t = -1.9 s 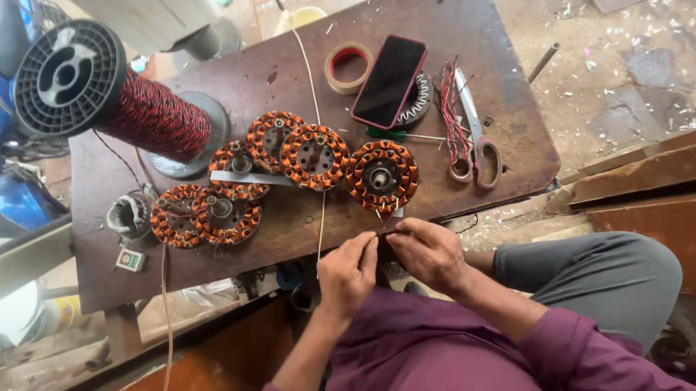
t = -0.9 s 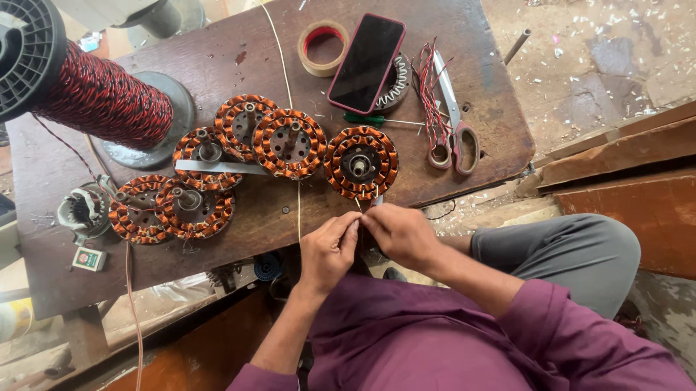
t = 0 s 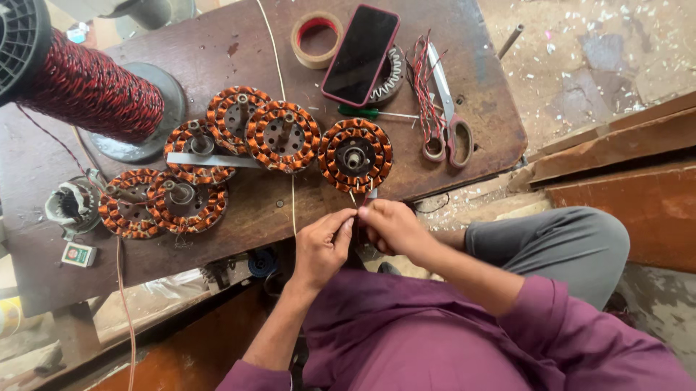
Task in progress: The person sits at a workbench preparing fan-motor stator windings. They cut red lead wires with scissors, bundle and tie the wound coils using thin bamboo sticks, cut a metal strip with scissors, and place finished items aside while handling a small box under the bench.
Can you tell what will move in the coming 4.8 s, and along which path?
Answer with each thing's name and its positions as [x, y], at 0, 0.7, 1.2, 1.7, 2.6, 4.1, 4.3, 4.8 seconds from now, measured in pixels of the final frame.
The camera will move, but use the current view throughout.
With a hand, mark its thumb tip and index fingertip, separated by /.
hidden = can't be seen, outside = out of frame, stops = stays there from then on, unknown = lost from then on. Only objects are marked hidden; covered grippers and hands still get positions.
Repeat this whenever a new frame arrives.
thin black lead wire: [357, 214] [357, 214] [365, 212] [365, 210] [352, 215] [304, 220] [302, 212] [304, 210]
left hand: [350, 221]/[353, 210] [352, 219]/[353, 207] [356, 222]/[361, 211] [359, 222]/[358, 213] [350, 224]/[348, 216] [250, 233]/[257, 225] [244, 208]/[246, 215] [245, 215]/[254, 203]
right hand: [361, 213]/[365, 220] [364, 216]/[363, 226] [371, 223]/[370, 212] [370, 217]/[370, 210] [393, 170]/[402, 139] [359, 217]/[356, 215] [356, 207]/[354, 215] [356, 210]/[356, 201]

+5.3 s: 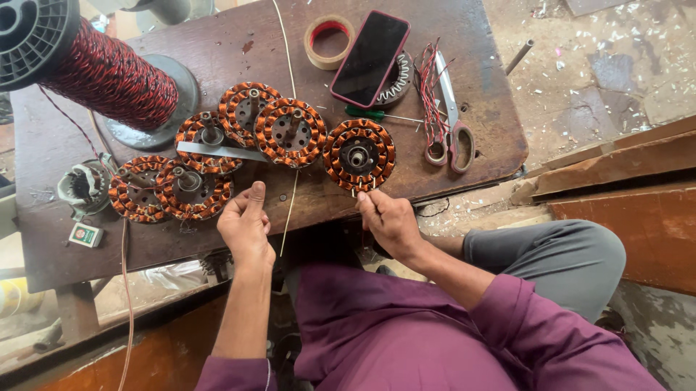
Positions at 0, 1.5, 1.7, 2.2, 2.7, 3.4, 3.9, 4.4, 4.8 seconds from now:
red lead wire: hidden [433, 187] [440, 192] [442, 250] [439, 212] hidden hidden hidden [375, 204]
left hand: [255, 186]/[255, 197] [428, 144]/[433, 143] [444, 165]/[451, 160] [441, 196]/[452, 188] [430, 211]/[436, 193] unknown
right hand: [361, 197]/[361, 204] [453, 214]/[455, 201] [441, 209]/[449, 183] [450, 204]/[437, 200] [452, 212]/[435, 214] [436, 79]/[431, 95] [376, 216]/[349, 189] [382, 220]/[400, 184] [380, 209]/[383, 204]

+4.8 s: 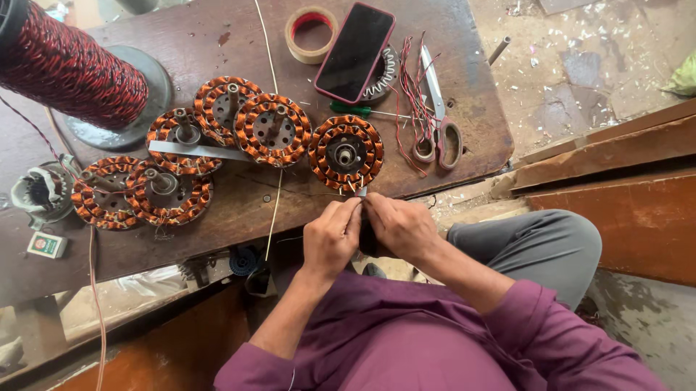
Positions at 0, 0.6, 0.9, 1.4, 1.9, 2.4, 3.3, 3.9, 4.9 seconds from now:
left hand: [358, 209]/[358, 198] [355, 210]/[359, 196] [353, 211]/[358, 196] [351, 211]/[356, 196] [351, 210]/[356, 197] [352, 208]/[355, 197] [354, 207]/[358, 194] [356, 210]/[338, 191] [343, 210]/[348, 198]
right hand: [367, 207]/[370, 203] [367, 197]/[370, 198] [364, 207]/[369, 217] [363, 205]/[365, 200] [364, 206]/[370, 201] [370, 196]/[372, 212] [367, 205]/[367, 198] [403, 133]/[410, 108] [359, 201]/[355, 208]

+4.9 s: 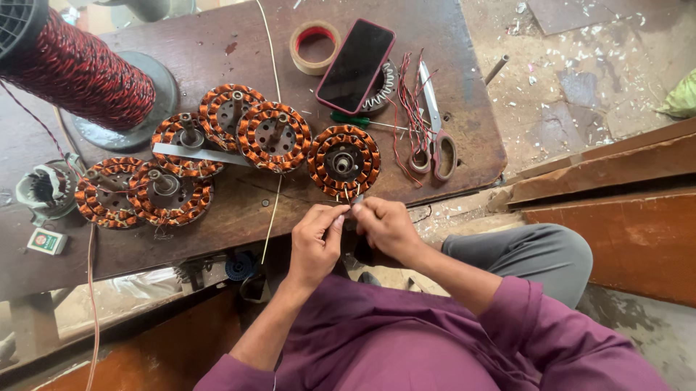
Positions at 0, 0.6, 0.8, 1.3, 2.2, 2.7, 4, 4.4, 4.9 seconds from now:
wooden drawer: hidden hidden hidden hidden [393, 208] [401, 219] [407, 251] stops
thin black lead wire: [346, 213] [314, 205] [301, 202] [303, 202] hidden hidden hidden hidden hidden
left hand: [340, 217]/[345, 205] [283, 255]/[293, 242] [255, 207]/[258, 210] [253, 207]/[259, 193] [321, 294]/[302, 279] [332, 279]/[321, 262] [386, 314]/[375, 301] [388, 334]/[381, 304] [395, 337]/[389, 310]
right hand: [356, 209]/[352, 215] [352, 215]/[351, 208] [350, 208]/[346, 212] [350, 208]/[351, 200] [393, 237]/[400, 214] [395, 255]/[409, 263] [401, 299]/[418, 297] [345, 238]/[344, 236] [410, 218]/[409, 211]

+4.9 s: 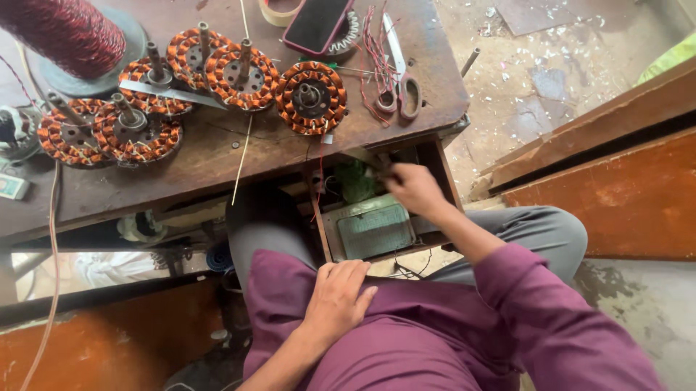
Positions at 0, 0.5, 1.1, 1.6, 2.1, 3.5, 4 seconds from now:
wooden drawer: [381, 206] [381, 206] [381, 206] [381, 206] [381, 206] [370, 162] [422, 114]
thin tan sticks: hidden hidden hidden [387, 218] [356, 216] [294, 218] [353, 188]
left hand: [373, 292]/[367, 266] [379, 292]/[373, 262] [380, 288]/[375, 261] [407, 240]/[393, 209] [365, 228]/[385, 226] [291, 204]/[309, 204] [309, 167]/[294, 137]
right hand: [384, 177]/[384, 172] [399, 174]/[403, 175] [400, 183]/[398, 180] [447, 232]/[445, 234] [372, 251]/[377, 261] [354, 183]/[358, 178] [339, 172]/[330, 172]

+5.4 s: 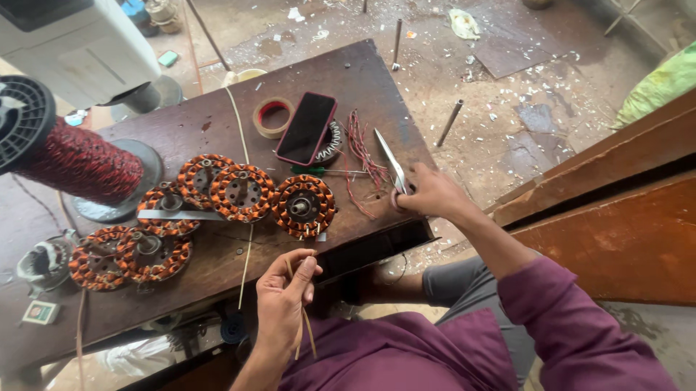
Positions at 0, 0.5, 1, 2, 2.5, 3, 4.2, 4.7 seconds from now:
scissors with pink handles: [399, 177] [389, 275] [369, 267] [379, 238] [366, 248] [441, 261] [371, 264] [367, 259]
thin tan sticks: [303, 310] [315, 277] [317, 266] [351, 270] [347, 279] [326, 189] [361, 215] [379, 207]
left hand: [309, 261]/[311, 253] [340, 259]/[342, 252] [343, 263]/[344, 254] [309, 240]/[316, 217] [315, 281]/[328, 262] [302, 244]/[309, 249] [328, 244]/[329, 249] [331, 248]/[330, 249]
right hand: [395, 199]/[414, 162] [383, 326]/[381, 270] [359, 331]/[359, 257] [357, 274]/[357, 239] [359, 294]/[352, 249] [431, 284]/[421, 255] [373, 303]/[348, 268] [380, 309]/[344, 278]

